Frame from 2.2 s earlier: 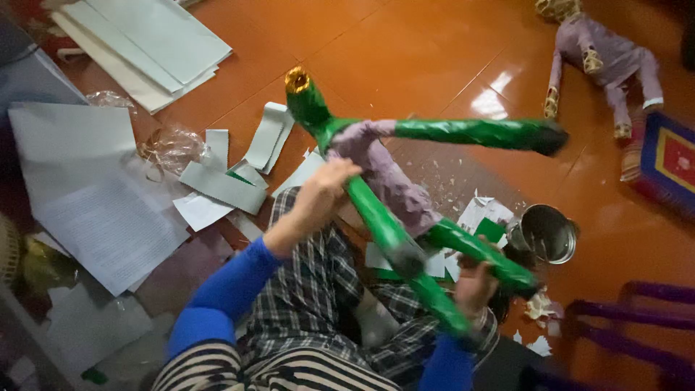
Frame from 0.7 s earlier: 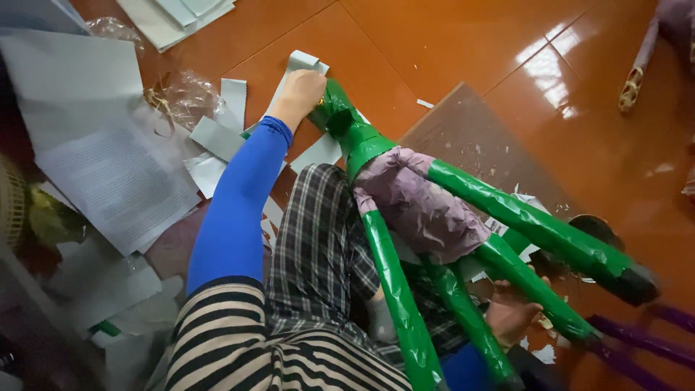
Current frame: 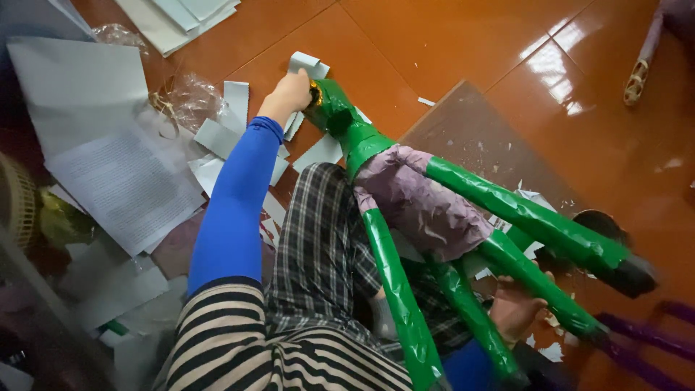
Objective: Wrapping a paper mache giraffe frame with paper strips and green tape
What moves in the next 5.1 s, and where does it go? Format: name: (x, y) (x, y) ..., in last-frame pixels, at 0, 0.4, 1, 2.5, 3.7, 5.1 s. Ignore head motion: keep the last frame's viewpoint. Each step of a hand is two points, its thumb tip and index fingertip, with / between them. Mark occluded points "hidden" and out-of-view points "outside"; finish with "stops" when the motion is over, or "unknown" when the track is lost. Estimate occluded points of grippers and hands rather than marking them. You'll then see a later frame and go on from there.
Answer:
green paper mache animal figure: (419, 204) (419, 201) (420, 201) (421, 199) (424, 174) (387, 71)
short green paper strip with white back: (522, 241) (522, 241) (522, 241) (522, 241) (522, 241) (489, 253)
left hand: (305, 91)/(302, 81) (303, 95)/(306, 85) (325, 119)/(339, 95) (303, 84)/(309, 75) (377, 192)/(398, 168) (405, 243)/(409, 241)
right hand: (544, 298)/(550, 271) (542, 298)/(549, 271) (541, 297)/(546, 270) (545, 296)/(550, 269) (537, 284)/(537, 250) (488, 273)/(500, 281)

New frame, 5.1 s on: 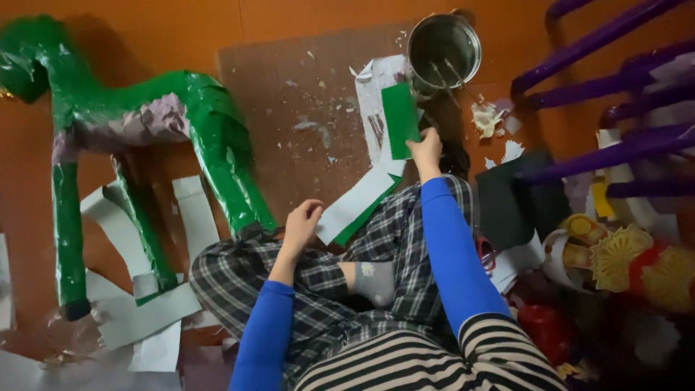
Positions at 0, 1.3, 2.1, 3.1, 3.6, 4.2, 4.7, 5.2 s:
short green paper strip with white back: (400, 119) (332, 179) (303, 181) (303, 185) (310, 172) stops
thin glue stick: (437, 74) hidden (428, 62) (413, 98) (382, 151) (313, 169) (338, 211) (331, 219)
left hand: (321, 208)/(323, 202) (309, 190)/(321, 190) (295, 202)/(298, 185) (296, 205)/(298, 186) (312, 187)/(306, 179) (311, 182)/(307, 184) stops
right hand: (406, 142)/(421, 136) (325, 198)/(323, 192) (429, 90)/(430, 81) (410, 112)/(402, 115) (379, 153)/(372, 144) (333, 197)/(322, 184) (355, 239)/(346, 229) (361, 251)/(350, 235)

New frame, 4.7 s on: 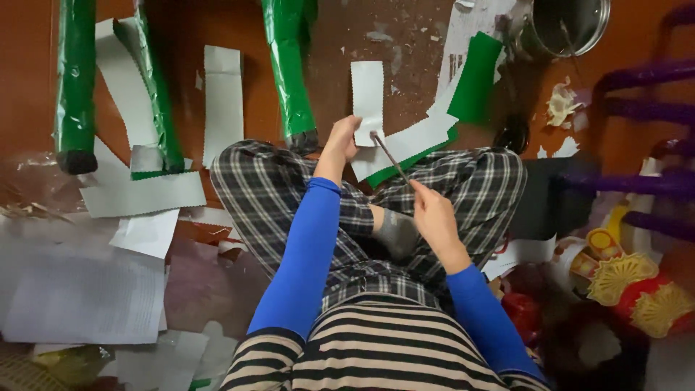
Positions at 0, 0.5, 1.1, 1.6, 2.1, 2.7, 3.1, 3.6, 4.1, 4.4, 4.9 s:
green paper mache animal figure: (195, 16) (195, 16) (195, 16) (195, 16) (195, 16) (195, 16) (195, 16) (195, 16) outside outside outside
short green paper strip with white back: (367, 102) (369, 100) (373, 113) (374, 115) (372, 116) (375, 113) (394, 102) (385, 105) (400, 177) (403, 179) (396, 254)
thin glue stick: (392, 160) (381, 165) (384, 107) (383, 123) (405, 120) (486, 80) hidden hidden hidden hidden hidden
left hand: (362, 117)/(360, 116) (363, 117)/(362, 114) (367, 125)/(364, 128) (371, 122)/(365, 124) (368, 128)/(363, 130) (372, 119)/(373, 119) (384, 99)/(391, 94) (379, 101)/(384, 95) (304, 80)/(260, 20) (252, 41)/outside (341, 116)/(276, 25)
right hand: (415, 198)/(406, 183) (412, 211)/(404, 191) (401, 157)/(392, 130) (404, 169)/(395, 143) (414, 164)/(406, 138) (479, 114)/(477, 106) (525, 82)/(531, 60) (415, 160)/(417, 161) (438, 163)/(433, 158) (439, 169)/(433, 163) (417, 245)/(403, 243)

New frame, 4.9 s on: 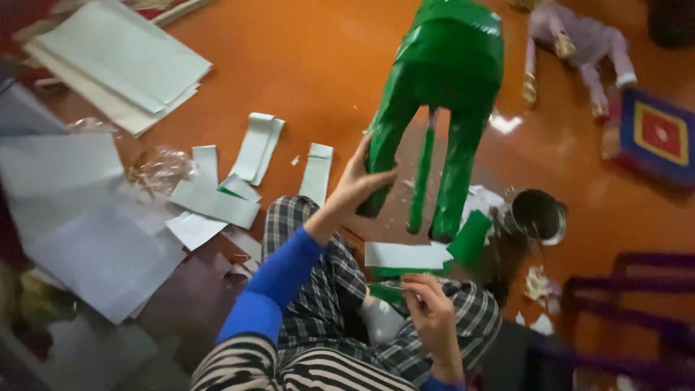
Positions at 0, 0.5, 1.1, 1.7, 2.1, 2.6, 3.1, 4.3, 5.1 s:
green paper mache animal figure: (451, 49) (459, 136) (457, 140) (458, 142) (455, 141) (453, 152) (454, 153) (446, 144) (450, 130)
short green paper strip with white back: (391, 293) (420, 245) (448, 173) (451, 177) (447, 178) (452, 180) (450, 175) (433, 170) (448, 148)
left hand: (397, 172)/(383, 129) (401, 230)/(389, 183) (432, 189)/(438, 151) (444, 171)/(455, 141) (442, 176)/(450, 135) (437, 186)/(418, 129) (440, 185)/(419, 131) (433, 172)/(415, 136) (428, 156)/(413, 127)
right hand: (409, 289)/(400, 287) (453, 235)/(447, 233) (481, 158)/(486, 162) (483, 157)/(496, 154) (467, 171)/(486, 150) (426, 207)/(431, 187) (439, 206)/(438, 189) (426, 195)/(430, 191) (443, 165)/(442, 161)

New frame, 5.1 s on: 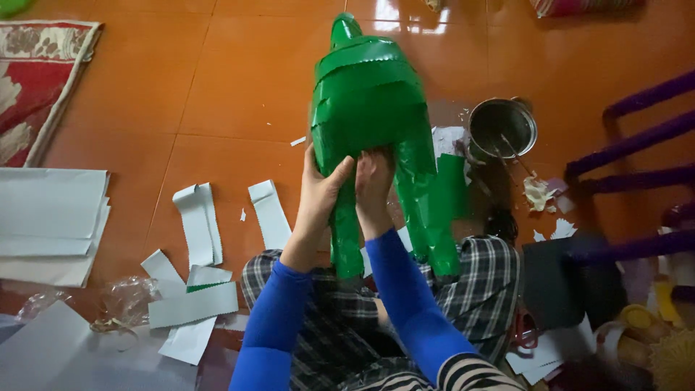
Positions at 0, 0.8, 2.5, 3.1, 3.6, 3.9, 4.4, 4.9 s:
green paper mache animal figure: (369, 96) (343, 85) (362, 103) (435, 109) (421, 117) (423, 130) (432, 119) (442, 97)
short green paper strip with white back: (371, 128) (350, 115) hidden hidden hidden hidden hidden hidden
left hand: (353, 158)/(322, 133) (332, 152)/(309, 136) (327, 209)/(312, 189) (348, 203)/(319, 181) (351, 209)/(333, 192) (349, 212)/(329, 195) (353, 209)/(328, 193) (354, 215)/(329, 189)
right hand: (378, 149)/(374, 145) (356, 142)/(357, 135) (385, 229)/(379, 213) (428, 262)/(435, 213) (429, 194)/(433, 193) (429, 199)/(435, 189) (429, 206)/(446, 201) (411, 230)/(412, 220)

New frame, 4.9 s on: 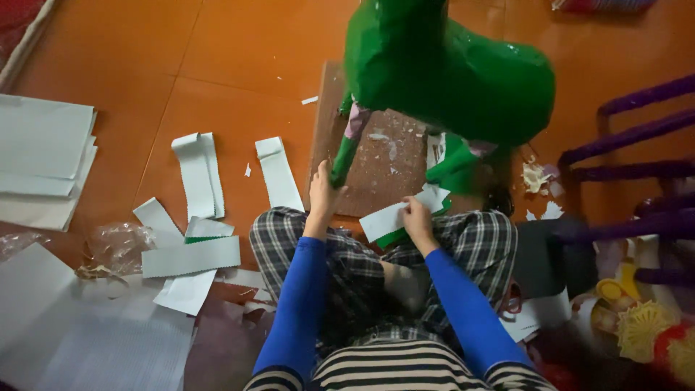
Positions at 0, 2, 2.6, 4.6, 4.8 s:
green paper mache animal figure: (451, 78) hidden outside outside outside
left hand: (348, 188)/(326, 159) (367, 178)/(361, 188) (360, 191)/(355, 200) (367, 224)/(365, 229) (371, 192)/(369, 198)

